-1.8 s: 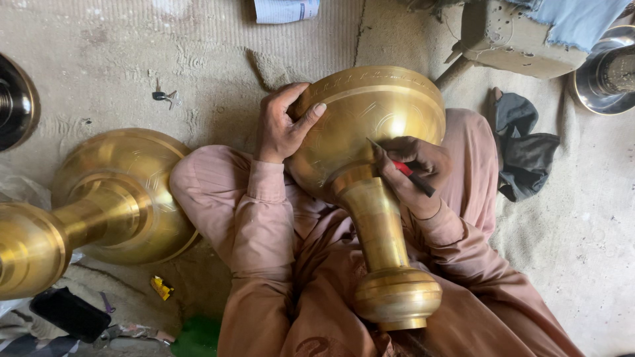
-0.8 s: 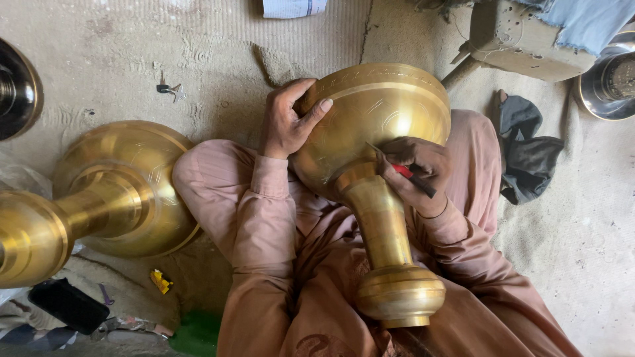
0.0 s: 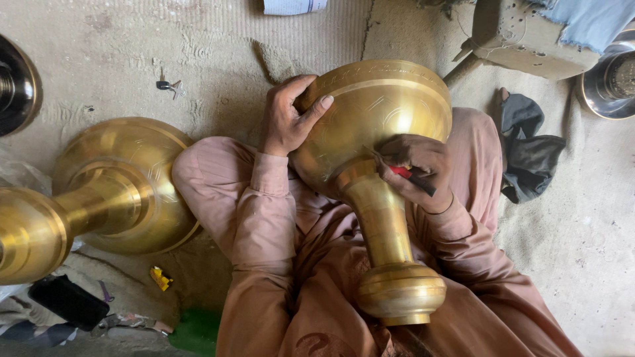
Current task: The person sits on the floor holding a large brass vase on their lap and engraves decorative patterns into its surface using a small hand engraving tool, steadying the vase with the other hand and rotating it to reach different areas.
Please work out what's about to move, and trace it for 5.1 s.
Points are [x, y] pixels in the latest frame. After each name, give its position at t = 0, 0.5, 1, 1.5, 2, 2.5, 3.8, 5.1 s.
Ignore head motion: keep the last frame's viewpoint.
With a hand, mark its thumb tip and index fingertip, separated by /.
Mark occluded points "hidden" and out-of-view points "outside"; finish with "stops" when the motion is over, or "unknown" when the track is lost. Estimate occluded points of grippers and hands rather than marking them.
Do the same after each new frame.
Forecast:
red and black engraving tool: [403, 173] [402, 174] [431, 153] [424, 146] [423, 134] [428, 139] [432, 173] [427, 155]
right hand: [380, 166]/[391, 166] [377, 171]/[387, 167] [411, 150]/[420, 145] [402, 142]/[403, 135] [403, 141]/[405, 131] [413, 147]/[409, 134] [412, 162]/[416, 155] [413, 153]/[409, 139]

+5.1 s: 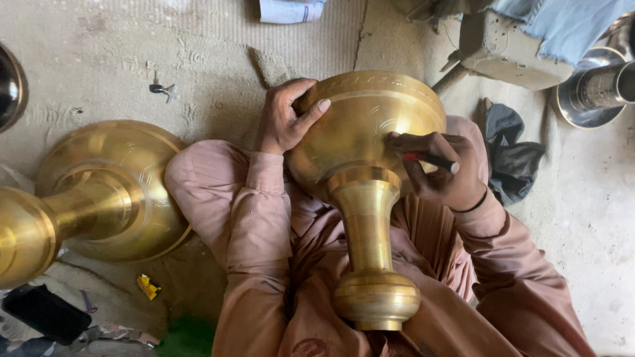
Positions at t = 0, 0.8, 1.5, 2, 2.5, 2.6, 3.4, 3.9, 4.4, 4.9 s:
red and black engraving tool: [421, 158] [423, 163] [422, 182] [415, 173] [406, 173] [406, 174] [398, 179] [394, 184] [394, 185] [404, 179]
right hand: [407, 156]/[404, 143] [405, 159]/[407, 148] [409, 172]/[428, 162] [395, 164]/[403, 160] [389, 155]/[395, 160] [390, 155]/[396, 162] [376, 165]/[388, 170] [371, 178]/[384, 178] [370, 181]/[382, 178] [386, 165]/[395, 169]

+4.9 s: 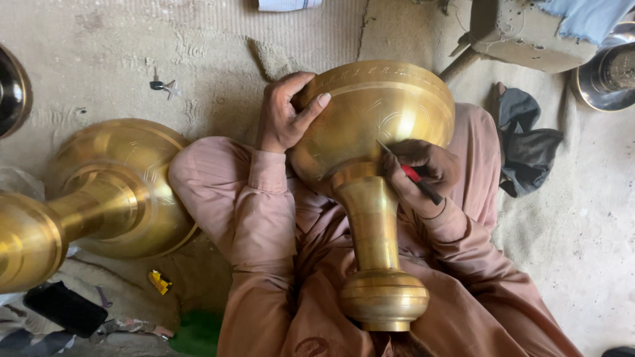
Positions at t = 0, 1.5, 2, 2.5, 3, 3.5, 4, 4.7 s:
red and black engraving tool: [411, 174] [431, 153] [426, 155] [429, 155] [431, 168] [426, 166] [425, 157] [427, 172]
right hand: [392, 159]/[402, 163] [416, 153]/[417, 144] [407, 148]/[409, 141] [410, 149]/[414, 141] [413, 161]/[417, 153] [408, 157]/[409, 146] [408, 153]/[410, 143] [409, 161]/[414, 154]

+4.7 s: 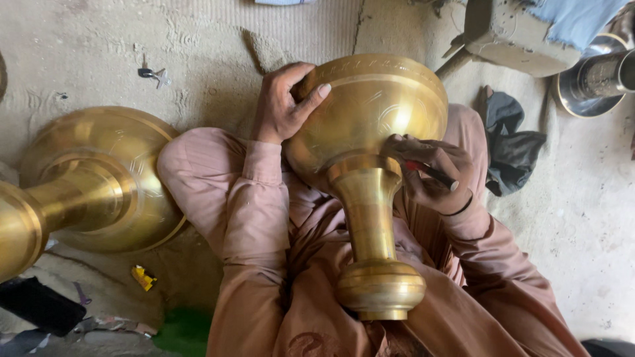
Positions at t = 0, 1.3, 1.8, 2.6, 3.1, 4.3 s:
red and black engraving tool: [421, 168] [409, 169] [407, 170] [407, 210] [394, 228] [407, 148]
left hand: [327, 87]/[319, 82] [324, 88]/[318, 76] [325, 87]/[318, 78] [322, 87]/[313, 74] [282, 115]/[270, 121] [324, 91]/[315, 77]
right hand: [403, 157]/[408, 150] [388, 151]/[401, 159] [384, 154]/[398, 161] [379, 201]/[381, 204] [375, 226]/[384, 226] [387, 131]/[395, 137]

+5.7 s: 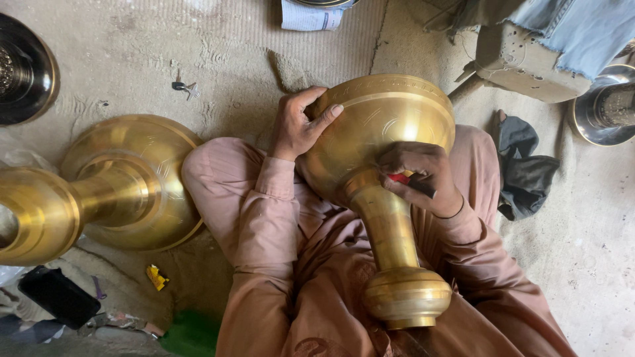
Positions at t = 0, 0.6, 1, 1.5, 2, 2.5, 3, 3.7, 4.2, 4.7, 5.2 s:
red and black engraving tool: [404, 179] [434, 148] [424, 139] [425, 136] [433, 146] [439, 167] [439, 162] [426, 140] [431, 146] [437, 159] [438, 173]
right hand: [383, 181]/[389, 176] [412, 145]/[411, 135] [402, 142]/[405, 131] [406, 144]/[407, 131] [413, 150]/[417, 140] [420, 163]/[420, 149] [416, 156]/[417, 149] [402, 147]/[408, 137] [409, 149]/[416, 140] [415, 155]/[414, 143] [417, 164]/[426, 155]

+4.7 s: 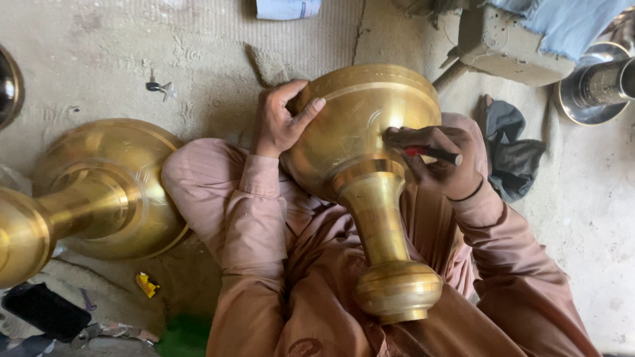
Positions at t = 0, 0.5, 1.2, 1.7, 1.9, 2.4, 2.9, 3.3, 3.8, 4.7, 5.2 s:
red and black engraving tool: [422, 151] [424, 165] [402, 169] [401, 165] [399, 167] [394, 173] [391, 176] [405, 171] [404, 169] [410, 163] [410, 153]
right hand: [400, 147]/[398, 135] [403, 156]/[410, 147] [382, 154]/[389, 156] [381, 149]/[386, 153] [375, 149]/[385, 155] [368, 165]/[388, 169] [366, 173]/[376, 170] [380, 154]/[388, 160] [380, 153]/[394, 162] [385, 158]/[391, 159] [392, 151]/[388, 138]

